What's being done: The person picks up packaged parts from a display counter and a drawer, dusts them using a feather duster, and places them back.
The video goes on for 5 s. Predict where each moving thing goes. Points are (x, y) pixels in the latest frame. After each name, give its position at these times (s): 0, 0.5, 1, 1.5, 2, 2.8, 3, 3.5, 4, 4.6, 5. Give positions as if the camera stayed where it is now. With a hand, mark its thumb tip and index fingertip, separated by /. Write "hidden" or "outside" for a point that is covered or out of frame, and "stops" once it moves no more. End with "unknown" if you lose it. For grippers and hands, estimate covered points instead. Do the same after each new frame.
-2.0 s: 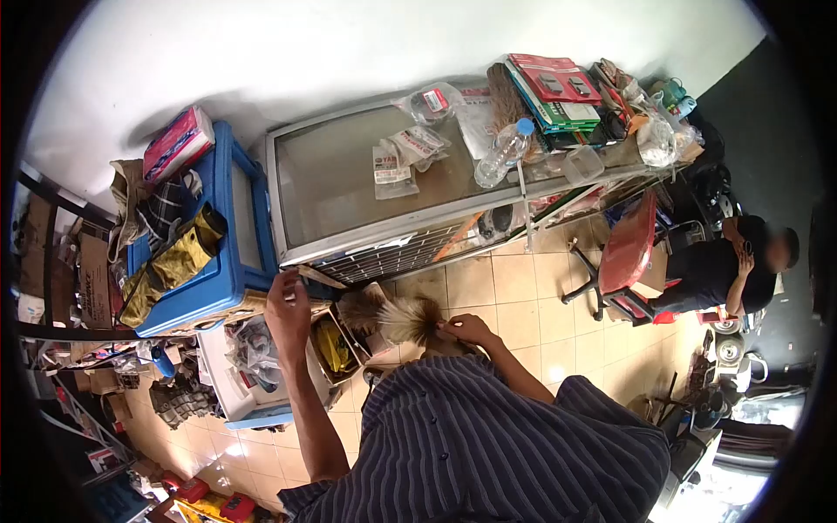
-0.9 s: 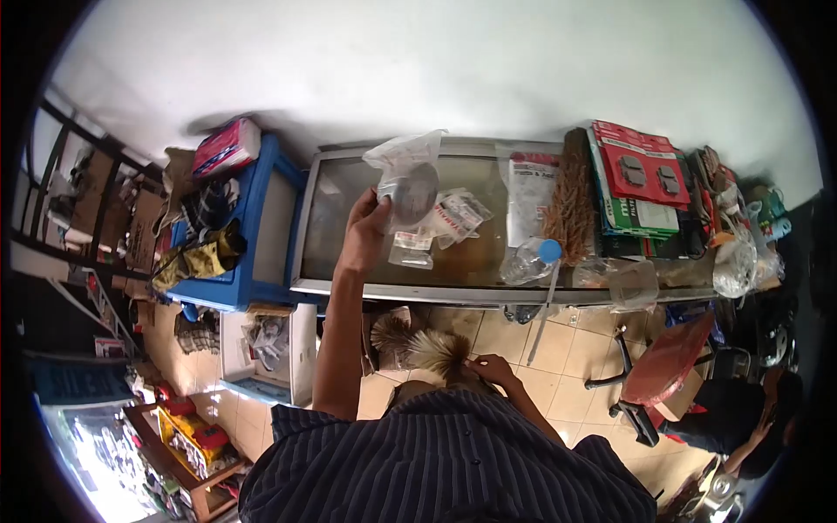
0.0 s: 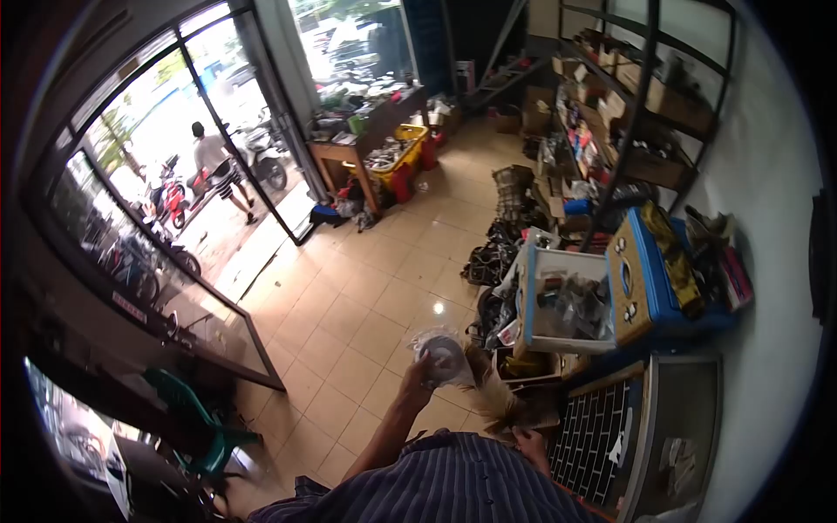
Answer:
brown feather duster: (490, 392) (384, 399) (430, 411) (433, 418) (427, 407) (434, 415) (439, 401) (433, 414) (437, 397) stops
round part in clear plastic bag: (442, 357) hidden hidden hidden (392, 447) (412, 450) (405, 439) (414, 443) (403, 441) (412, 442) (414, 439)
left hand: (427, 354)/(442, 350) (315, 395)/(324, 377) (355, 426)/(362, 410) (392, 441)/(391, 427) (391, 441)/(389, 432) (398, 442)/(398, 433) (402, 436)/(402, 429) (402, 435)/(399, 426) (408, 437)/(401, 431) (413, 439)/(407, 432) (417, 443)/(410, 431)
right hand: (515, 429)/(514, 437) (445, 415)/(449, 420) (491, 414)/(491, 408) (500, 410)/(509, 414) (495, 409)/(502, 415) (499, 406)/(504, 414) (499, 400)/(509, 409) (499, 403)/(509, 414) (502, 396)/(505, 403) (501, 403)/(509, 411) (505, 405)/(511, 413)

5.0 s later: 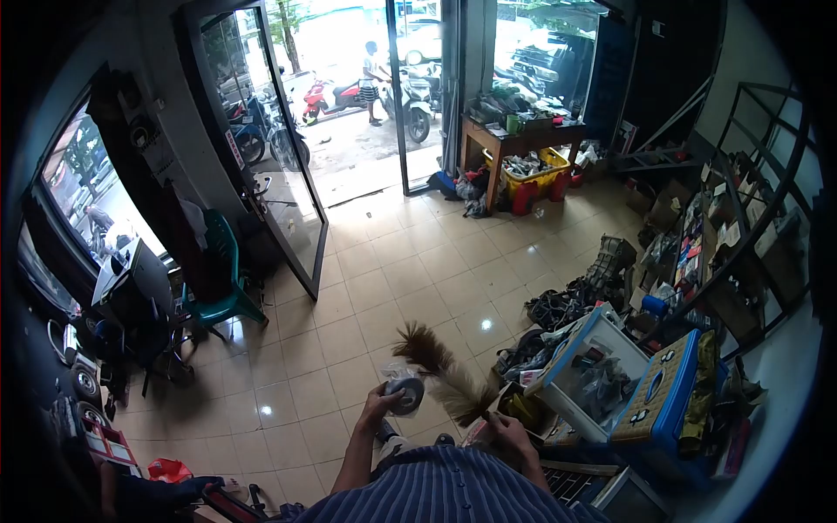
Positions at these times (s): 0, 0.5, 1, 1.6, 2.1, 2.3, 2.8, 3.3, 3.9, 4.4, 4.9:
brown feather duster: (447, 375) (440, 378) (462, 368) (426, 353) (424, 364) (424, 365) (424, 371) (432, 377) (440, 374) (430, 381) (423, 384)
round part in clear plastic bag: (404, 391) (401, 383) (400, 351) (387, 345) (374, 348) (368, 344) (354, 337) (358, 338) (365, 352) (367, 345) (366, 344)
left hand: (403, 397)/(403, 385) (394, 370)/(398, 362) (393, 349)/(404, 341) (382, 333)/(394, 322) (364, 330)/(393, 313) (352, 333)/(384, 312) (342, 344)/(362, 327) (342, 343)/(366, 330) (349, 344)/(378, 332) (346, 346)/(376, 334) (342, 348)/(371, 334)
right hand: (494, 416)/(492, 428) (494, 417)/(493, 424) (508, 415)/(505, 425) (479, 411)/(476, 419) (480, 416)/(479, 422) (486, 412)/(485, 418) (493, 408)/(496, 416) (499, 409)/(501, 418) (503, 409)/(500, 414) (500, 413)/(496, 420) (498, 414)/(492, 419)

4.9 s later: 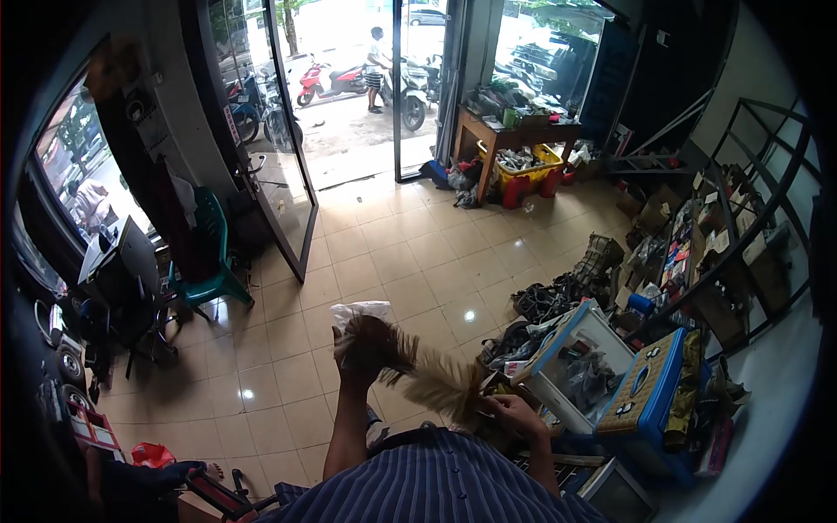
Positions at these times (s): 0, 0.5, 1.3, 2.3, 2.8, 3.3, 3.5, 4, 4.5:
brown feather duster: (416, 366) (412, 368) (444, 344) (433, 354) (449, 355) (429, 343) (430, 356) (433, 340) (439, 359)
round part in clear plastic bag: (361, 323) (348, 322) (384, 358) (385, 358) (407, 363) (393, 352) stops
left hand: (337, 327)/(367, 313) (338, 337)/(354, 320) (368, 346)/(378, 342) (397, 362)/(383, 351) (403, 375)/(402, 363) (392, 365)/(385, 353) stops
right hand: (490, 398)/(484, 404) (486, 400)/(483, 407) (498, 389)/(493, 402) (491, 391)/(490, 401) (497, 392)/(498, 400) (489, 380)/(489, 396) stops

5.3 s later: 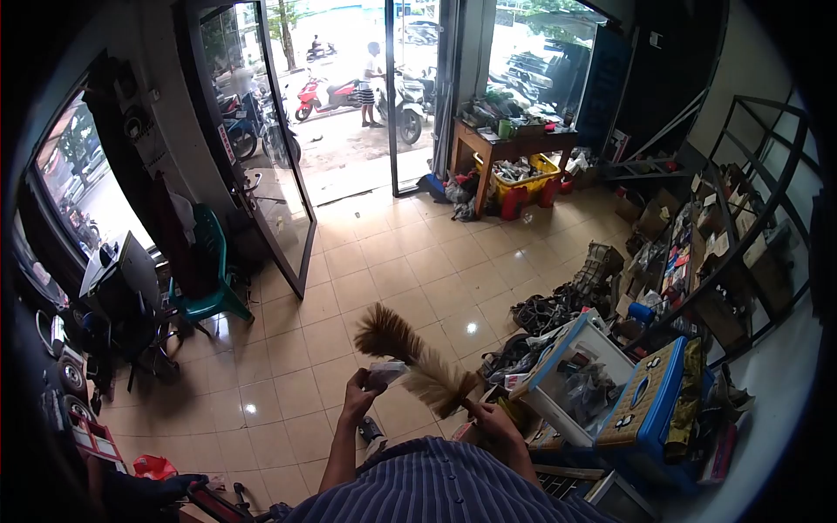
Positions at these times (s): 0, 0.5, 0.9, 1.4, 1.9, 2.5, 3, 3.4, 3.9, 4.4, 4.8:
brown feather duster: (420, 361) (422, 372) (423, 369) (415, 364) (417, 362) (410, 376) (443, 401) (482, 386) (498, 416) (429, 467) (415, 493)
round part in clear plastic bag: (383, 377) (382, 371) (383, 372) (381, 381) (370, 367) (362, 394) (386, 374) (460, 337) (596, 352) (595, 384) (594, 394)
left hand: (387, 386)/(379, 377) (386, 385)/(378, 373) (385, 385)/(377, 373) (386, 392)/(379, 379) (358, 371)/(368, 364) (350, 391)/(358, 387) (369, 384)/(382, 377) (448, 339)/(460, 340) (598, 353)/(596, 349) (596, 382)/(592, 385) (614, 445)/(624, 425)
right hand: (473, 403)/(472, 418) (470, 404)/(474, 416) (472, 401)/(472, 414) (469, 403)/(468, 416) (470, 399)/(466, 414) (461, 411)/(463, 420) (480, 424)/(478, 433) (506, 421)/(497, 430) (499, 440)/(490, 456) (409, 460)/(393, 454) (393, 486)/(379, 475)

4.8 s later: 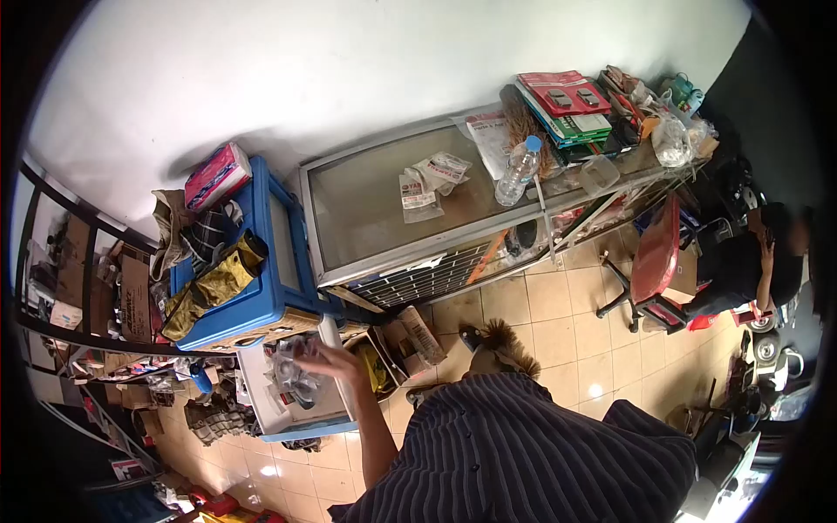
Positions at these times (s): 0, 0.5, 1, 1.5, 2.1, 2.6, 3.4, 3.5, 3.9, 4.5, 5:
brown feather duster: (507, 350) (538, 311) (528, 312) (463, 324) (411, 508) outside (442, 343) (454, 336) (473, 321) (420, 318) (410, 380)
small clear packet with dark part: (446, 169) (445, 172) (392, 182) (321, 359) outside (399, 447) (347, 219) (369, 189) (398, 191) (298, 311) (401, 512)
crumpled Yamaha parts packet: (433, 177) (436, 170) (397, 187) (323, 334) outside (399, 448) (363, 216) (382, 192) (404, 192) (403, 203) (403, 203)
left hand: (316, 340)/(293, 348) (472, 178)/(445, 148) (403, 169)/(406, 169) (310, 373)/(315, 344) outside outside (362, 214)/(362, 214) (381, 184)/(377, 188) (408, 182)/(395, 184) (302, 310)/(310, 307) outside/(400, 517)
right hand: (526, 367)/(533, 379) (562, 329)/(568, 342) (556, 327)/(563, 338) (510, 317)/(519, 319) (442, 465)/(442, 456) (432, 484)/(435, 473) (483, 336)/(496, 337) (496, 333)/(508, 338) (507, 336)/(512, 352) (470, 313)/(477, 323) (434, 356)/(445, 350)

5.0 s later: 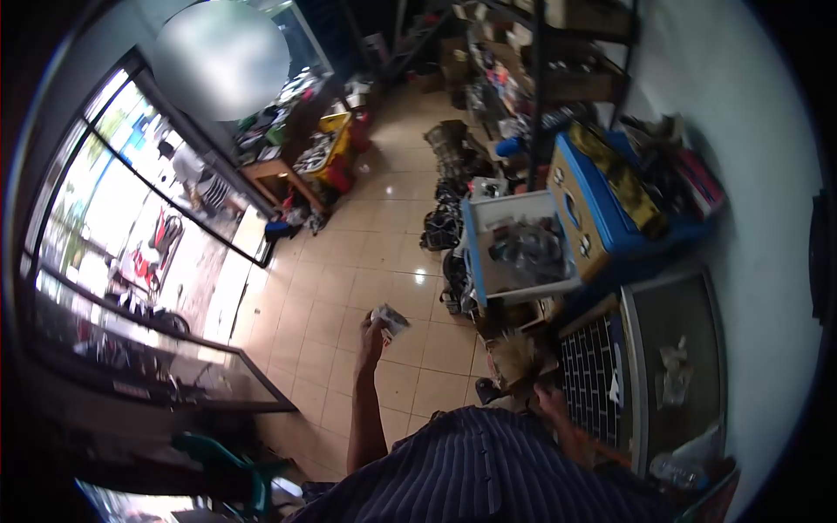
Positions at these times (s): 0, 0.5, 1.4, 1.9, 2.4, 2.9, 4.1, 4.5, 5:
brown feather duster: (518, 360) (487, 388) (350, 420) (326, 428) (333, 415) (337, 426) (329, 441) (335, 426) (325, 433)
small clear packet with dark part: (388, 320) (376, 415) hidden hidden (316, 444) (321, 449) stops
left hand: (384, 318)/(392, 321) (371, 414)/(376, 419) (318, 443)/(310, 437) (301, 448)/(297, 436) (309, 445)/(308, 433) (315, 449)/(318, 441) (325, 452)/(323, 446) stops
right hand: (538, 386)/(539, 396) (516, 395)/(533, 398) (405, 406)/(418, 404) (377, 422)/(395, 425) (386, 424)/(404, 427) (391, 422)/(411, 423) (384, 437)/(401, 439) (392, 430)/(407, 430) (383, 435)/(402, 440)

